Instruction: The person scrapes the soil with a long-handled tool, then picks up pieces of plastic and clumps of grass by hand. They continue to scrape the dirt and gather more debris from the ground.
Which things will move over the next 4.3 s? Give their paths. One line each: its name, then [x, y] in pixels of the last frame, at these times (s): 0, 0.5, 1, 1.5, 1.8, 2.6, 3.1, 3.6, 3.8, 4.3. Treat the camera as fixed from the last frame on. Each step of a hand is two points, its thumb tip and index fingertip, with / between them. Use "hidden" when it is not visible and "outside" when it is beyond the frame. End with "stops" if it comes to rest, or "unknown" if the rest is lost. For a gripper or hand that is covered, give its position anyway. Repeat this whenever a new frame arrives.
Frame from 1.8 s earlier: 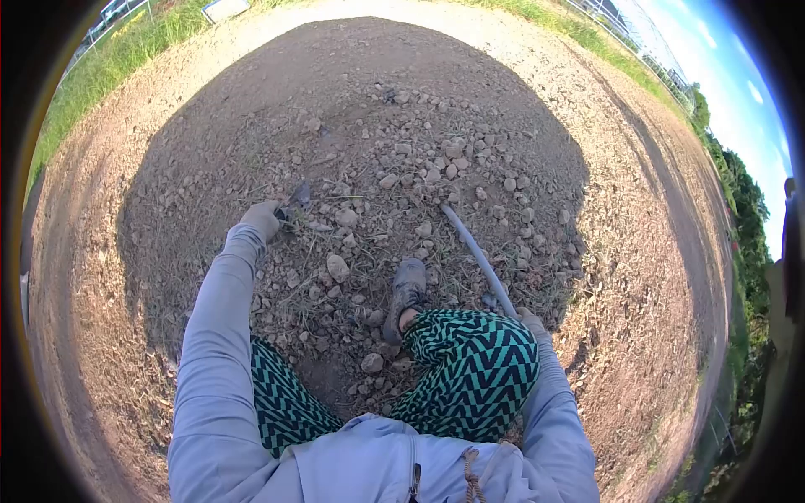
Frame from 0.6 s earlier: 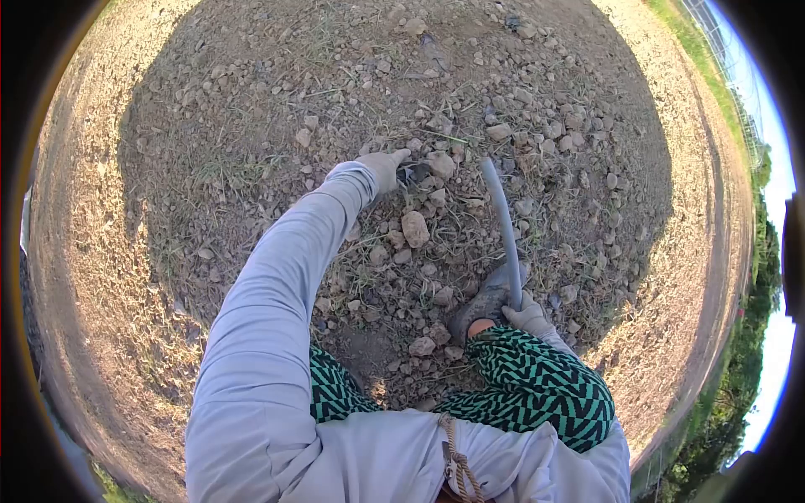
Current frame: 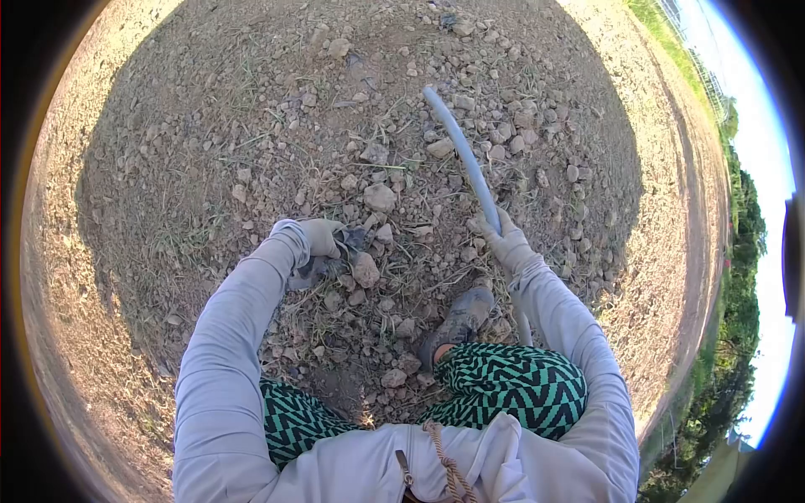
long gray pipe tool: [485, 201] [536, 142] [518, 116] [525, 115] [523, 114] [566, 81] [609, 119] [602, 100] stops
bunch of dark plastic scraps: [337, 249] [341, 223] [341, 220] [321, 79] [352, 63] [366, 71] [367, 72] [358, 80] [363, 76] [374, 70]
left hand: [336, 258]/[340, 229] [327, 228]/[331, 209] [333, 223]/[328, 207] [308, 75]/[305, 75] [336, 57]/[351, 49] [361, 63]/[364, 57] [357, 64]/[360, 60] [348, 73]/[347, 67] [354, 67]/[353, 63] [369, 67]/[362, 59]
right hand: [480, 223]/[492, 206] [527, 159]/[540, 156] [507, 148]/[518, 137] [509, 148]/[520, 137] [507, 150]/[519, 136] [564, 146]/[574, 152] [583, 167]/[600, 179] [561, 78]/[575, 78] [526, 47]/[537, 48] [510, 66]/[501, 62]

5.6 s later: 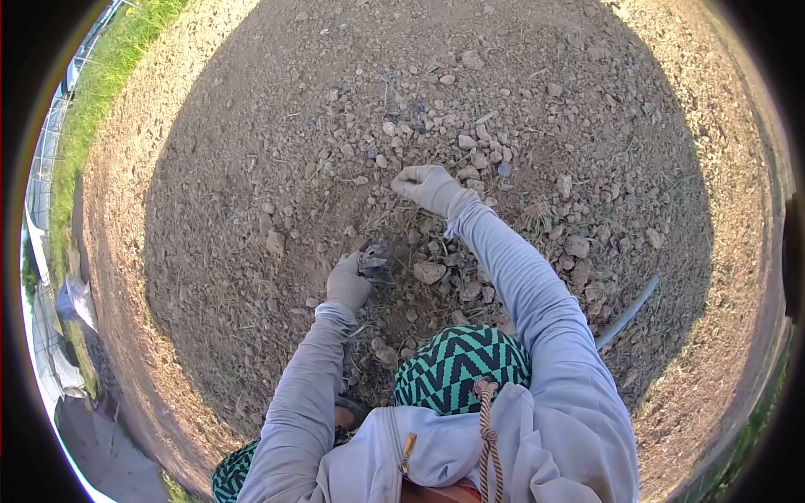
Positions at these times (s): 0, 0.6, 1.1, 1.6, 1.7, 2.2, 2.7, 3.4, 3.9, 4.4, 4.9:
bunch of dark plastic scraps: [374, 260] [385, 265] [386, 266] [383, 264] [385, 264] [382, 272] [360, 284] [349, 294] [355, 294] [436, 290] [448, 298]
crumpled blue-gray plastic scrap: [406, 157] [406, 157] [406, 157] [406, 157] [406, 157] [406, 157] [406, 157] [335, 274] hidden hidden hidden
small gray plastic scrap: hidden hidden hidden [333, 154] [345, 138] [370, 171] [355, 271] hidden hidden hidden hidden
left hand: [366, 271]/[365, 255] [370, 274]/[363, 261] [368, 272]/[364, 267] [371, 272]/[363, 264] [372, 273]/[362, 263] [368, 285]/[362, 266] [357, 290]/[342, 264] [345, 306]/[338, 293] [359, 298]/[350, 277] [438, 294]/[441, 274] [433, 291]/[444, 275]
right hand: [394, 189]/[395, 185] [380, 155]/[391, 118] [373, 135]/[376, 118] [354, 144]/[359, 142] [374, 131]/[376, 123] [378, 192]/[377, 185] [365, 269]/[348, 265] [374, 219]/[371, 201] [444, 213]/[449, 198] [448, 265]/[446, 257] [563, 246]/[567, 232]

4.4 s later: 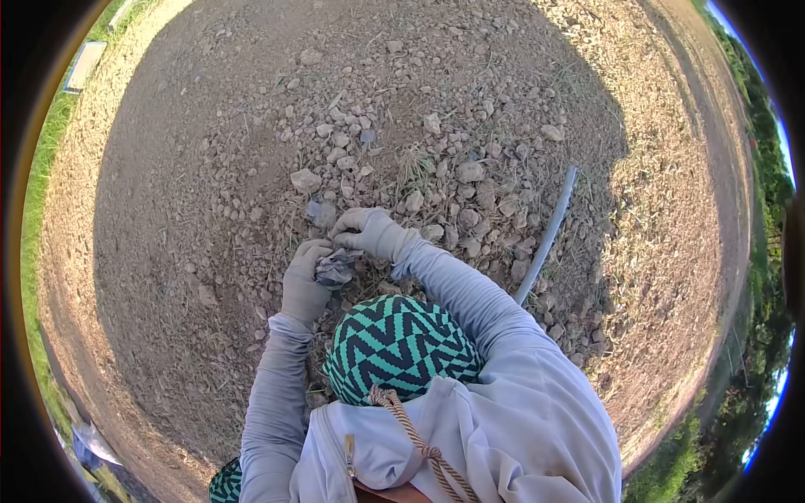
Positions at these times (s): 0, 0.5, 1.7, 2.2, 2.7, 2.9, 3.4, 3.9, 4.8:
long gray pipe tool: [540, 258] [540, 258] [540, 258] [540, 258] [540, 258] [544, 255] [563, 167] [522, 120] [501, 124]
bunch of dark plastic scraps: [335, 268] [367, 274] [372, 229] [369, 230] [366, 256] [352, 262] [354, 258] stops
left hand: [339, 271]/[331, 252] [350, 274]/[354, 256] [353, 229]/[351, 216] [349, 233]/[350, 219] [348, 258]/[350, 242] [337, 270]/[335, 254] [339, 266]/[338, 249] stops
right hand: [340, 242]/[338, 236] [458, 179]/[458, 166] [444, 93]/[456, 73] [425, 129]/[423, 124] [482, 209]/[492, 198] [527, 271]/[542, 269] [540, 175]/[557, 165] [504, 128]/[526, 110] [487, 148]/[500, 119]

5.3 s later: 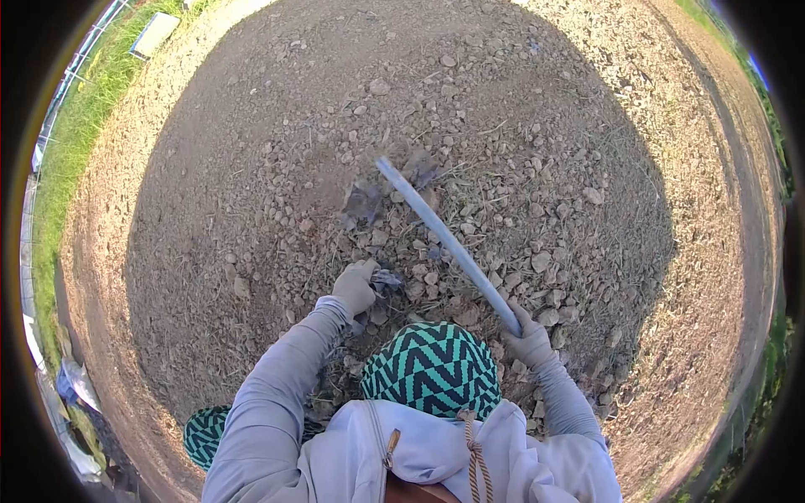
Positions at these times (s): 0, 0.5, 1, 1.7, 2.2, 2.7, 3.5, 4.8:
long gray pipe tool: [472, 268] [517, 222] [516, 218] [599, 200] [536, 189] [440, 251] [369, 185] [341, 213]
bunch of dark plastic scraps: [385, 282] [369, 227] [437, 201] [397, 295] [397, 295] [377, 297] [270, 360] [273, 379]
left hand: [372, 288]/[376, 269] [368, 232]/[361, 199] [416, 207]/[430, 193] [385, 301]/[384, 286] [386, 301]/[384, 284] [364, 302]/[369, 274] [270, 373]/[264, 360] [272, 386]/[265, 373]
right hand: [505, 333]/[513, 300] [508, 250]/[523, 234] [508, 251]/[521, 235] [587, 186]/[605, 182] [522, 204]/[539, 173] [463, 298]/[457, 257] [399, 214]/[407, 188] [387, 245]/[387, 218]

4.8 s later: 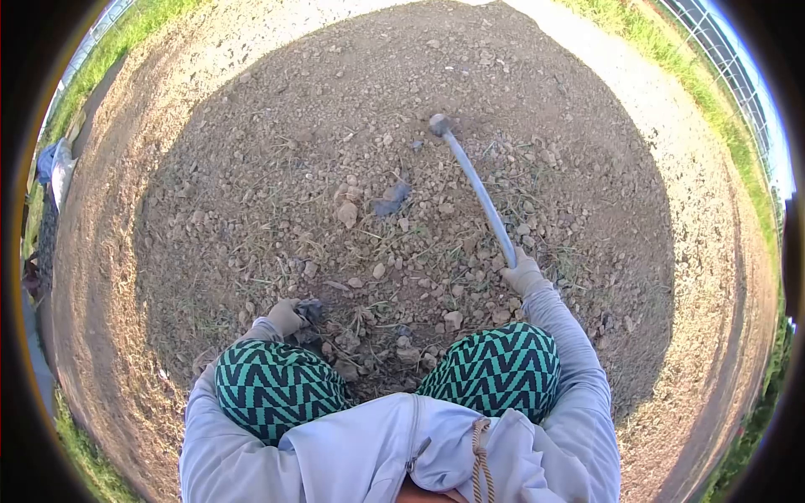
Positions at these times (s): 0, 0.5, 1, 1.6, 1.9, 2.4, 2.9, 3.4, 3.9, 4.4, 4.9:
long gray pipe tool: [497, 224] [504, 234] [495, 230] [480, 207] [457, 203] [461, 229] [479, 185] [426, 264] [482, 211] [441, 209] [400, 216]
bunch of dark plastic scraps: [308, 314] [356, 232] [403, 261] [313, 279] [315, 295] [315, 295] [307, 306] stops
blue plastic strip: [392, 200] [392, 200] [411, 235] hidden hidden hidden hidden hidden hidden hidden hidden
left hand: [305, 321]/[301, 304] [342, 227]/[360, 216] [384, 261]/[408, 241] [301, 279]/[305, 264] [301, 300]/[306, 283] [300, 302]/[307, 282] [296, 312]/[300, 293] stops
right hand: [504, 270]/[513, 251] [506, 289]/[515, 274] [505, 272]/[511, 262] [488, 253]/[498, 229] [482, 245]/[487, 221] [489, 278]/[495, 255] [488, 209]/[498, 190] [454, 313]/[454, 280] [488, 259]/[498, 232] [470, 266]/[472, 237] [435, 242]/[432, 224]

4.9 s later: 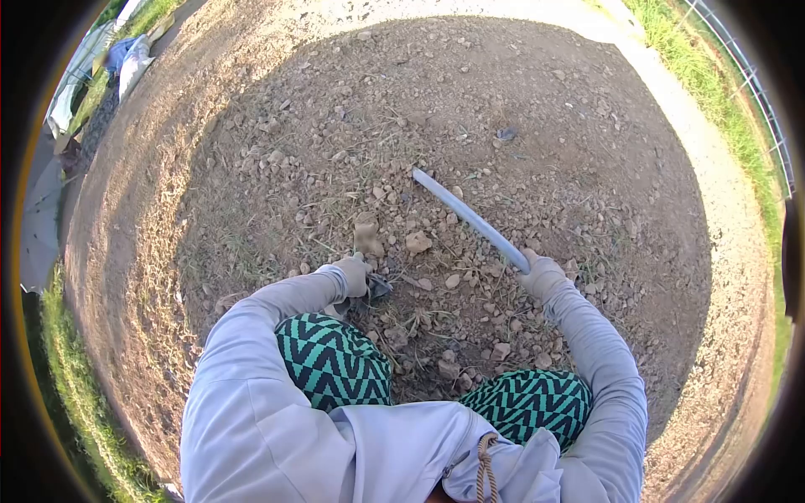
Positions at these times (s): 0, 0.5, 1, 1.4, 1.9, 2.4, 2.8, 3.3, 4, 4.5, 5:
long gray pipe tool: [496, 238] [493, 207] [470, 252] [477, 264] [625, 228] [611, 154] [583, 116] [533, 123] [399, 115] [311, 128] [309, 91]
bunch of dark plastic scraps: [376, 288] [375, 288] [373, 285] [367, 276] [368, 169] [350, 181] [243, 284] stops
flat gray plastic scrap: hidden hidden [368, 154] [368, 154] [361, 138] hidden hidden hidden hidden hidden hidden
left hand: [361, 290]/[370, 272] [360, 289]/[368, 273] [360, 290]/[366, 272] [359, 285]/[365, 267] [352, 171]/[361, 154] [334, 178]/[343, 165] [237, 285]/[234, 275] unknown
right hand: [520, 275]/[522, 256] [521, 252]/[528, 237] [512, 285]/[511, 267] [524, 293]/[523, 273] [648, 257]/[646, 233] [625, 165]/[625, 151] [597, 121]/[601, 113] [519, 142]/[524, 123] [414, 124]/[420, 109] [319, 139]/[320, 120] [318, 111]/[321, 90]

